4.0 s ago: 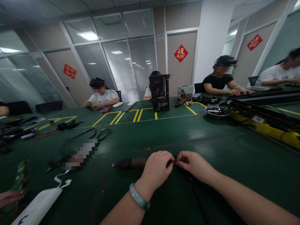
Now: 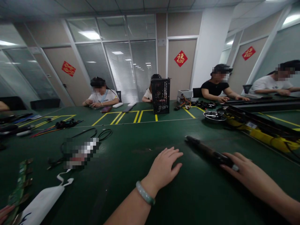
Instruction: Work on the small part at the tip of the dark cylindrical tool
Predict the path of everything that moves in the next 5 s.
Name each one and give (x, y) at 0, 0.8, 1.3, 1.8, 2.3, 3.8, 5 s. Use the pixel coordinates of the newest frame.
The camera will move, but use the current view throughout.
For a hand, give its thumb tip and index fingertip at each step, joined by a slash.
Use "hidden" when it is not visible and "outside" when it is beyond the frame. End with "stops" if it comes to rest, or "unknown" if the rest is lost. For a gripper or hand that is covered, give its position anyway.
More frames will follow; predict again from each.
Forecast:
dark cylindrical tool: (211, 154) (143, 163) stops
small metal connector part: hidden hidden (175, 174) (176, 160) (174, 164) stops
left hand: (181, 165)/(184, 153) (167, 151)/(168, 149) (169, 165)/(170, 161) (170, 165)/(171, 161) (171, 166)/(172, 163) stops
right hand: (216, 166)/(213, 155) (174, 162)/(173, 151) (180, 174)/(181, 175) (179, 163)/(179, 164) stops

